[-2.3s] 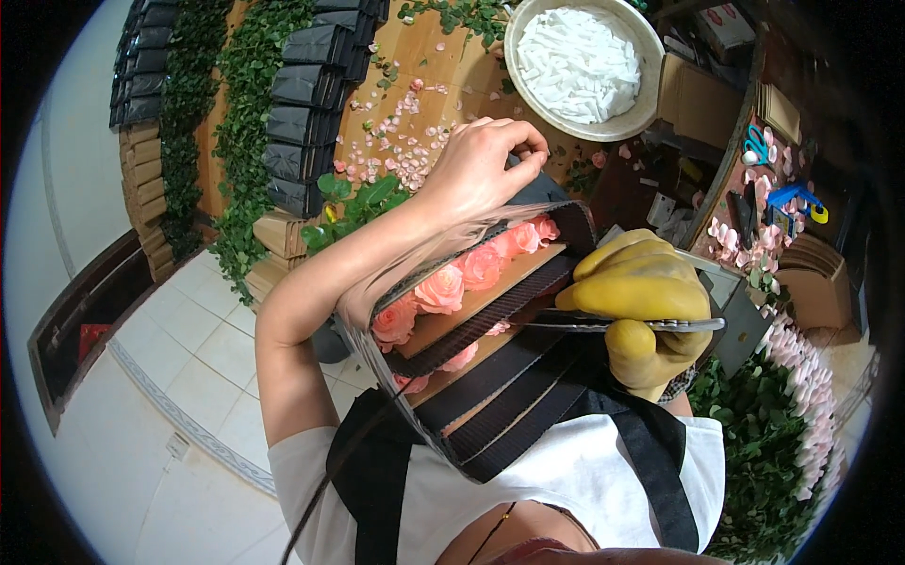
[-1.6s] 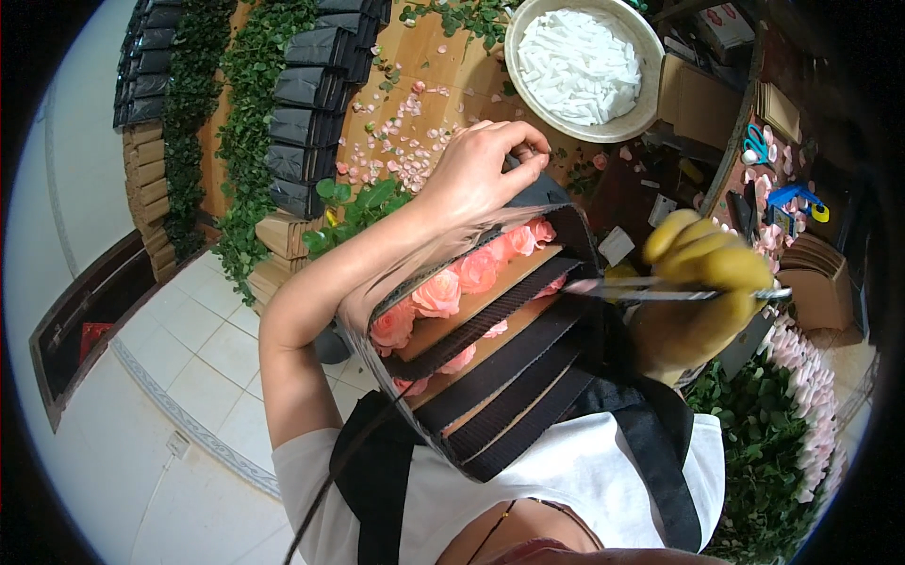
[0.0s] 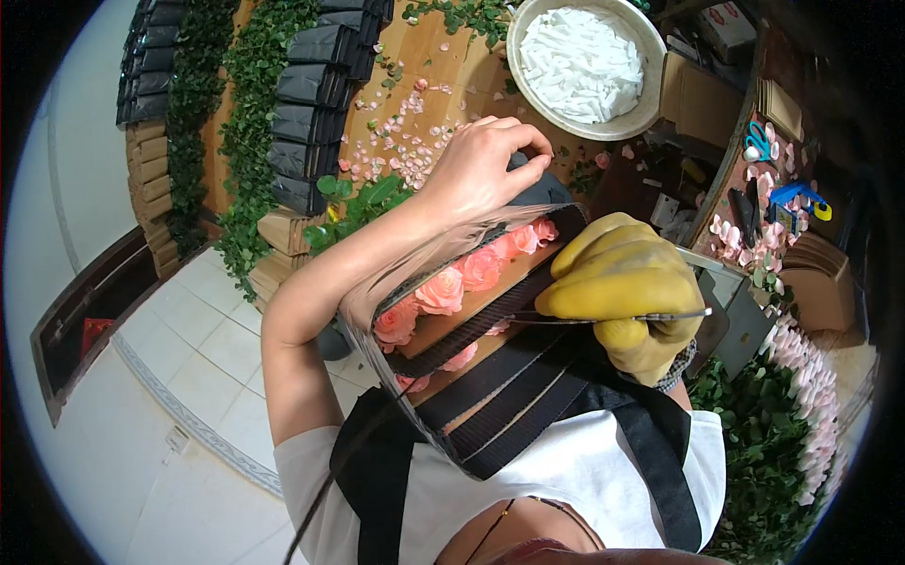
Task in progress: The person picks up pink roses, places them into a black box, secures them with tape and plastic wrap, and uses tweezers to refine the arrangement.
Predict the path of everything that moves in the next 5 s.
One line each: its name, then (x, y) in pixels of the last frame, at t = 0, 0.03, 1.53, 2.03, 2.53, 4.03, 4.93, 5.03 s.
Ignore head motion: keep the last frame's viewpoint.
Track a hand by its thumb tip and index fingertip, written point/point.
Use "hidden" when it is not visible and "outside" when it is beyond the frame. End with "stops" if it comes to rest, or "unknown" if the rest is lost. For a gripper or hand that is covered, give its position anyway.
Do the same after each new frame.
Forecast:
black-wrapped box of pink roses: (478, 336) (478, 336) (487, 327) (486, 319) (463, 330) (474, 333) (478, 327) (477, 326)
long metal tweezers: (608, 316) (609, 315) (687, 262) (645, 242) (661, 333) (594, 291) (649, 256) (698, 205)
left hand: (540, 163)/(538, 151) (541, 163)/(538, 151) (566, 146)/(554, 140) (569, 164)/(554, 160) (575, 170)/(555, 173) (558, 176)/(546, 178) (560, 167)/(547, 174) (565, 175)/(555, 168)
right hand: (607, 348)/(570, 298) (610, 342)/(571, 294) (768, 283)/(723, 259) (696, 259)/(649, 228) (714, 358)/(694, 346) (633, 345)/(595, 258) (715, 292)/(690, 202) (762, 260)/(748, 181)

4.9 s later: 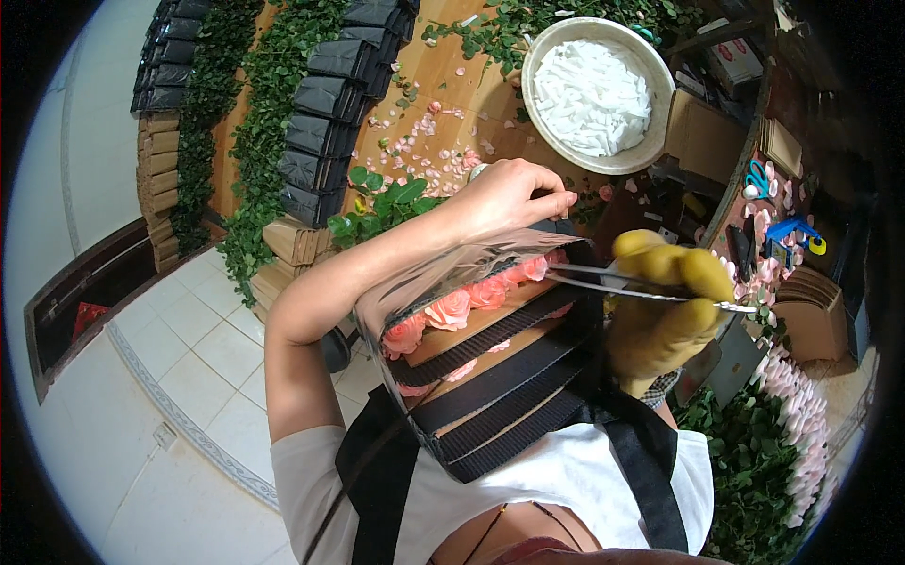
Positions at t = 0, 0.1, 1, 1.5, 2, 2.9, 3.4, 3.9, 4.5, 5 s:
black-wrapped box of pink roses: (484, 349) (483, 348) (483, 341) (474, 339) (465, 333) (474, 342) (474, 347) (430, 321) (415, 275) (372, 259)
long metal tweezers: (651, 290) (696, 244) (631, 284) (700, 202) (616, 187) (589, 290) (648, 168) (714, 210) hidden hidden
left hand: (571, 202)/(557, 207) (575, 210)/(565, 202) (562, 186)/(559, 197) (561, 186)/(565, 170) (566, 193)/(561, 199) (562, 188)/(560, 185) (564, 188)/(559, 155) (506, 158)/(517, 180) (500, 112)/(519, 140) (472, 100)/(491, 117)
right hand: (708, 322)/(689, 243) (751, 294)/(743, 222) (651, 312)/(614, 257) (751, 220)/(726, 164) (625, 186)/(614, 159) (603, 309)/(582, 265) (662, 169)/(658, 146) (689, 220)/(695, 211) (657, 354)/(659, 358) (681, 323)/(696, 327)

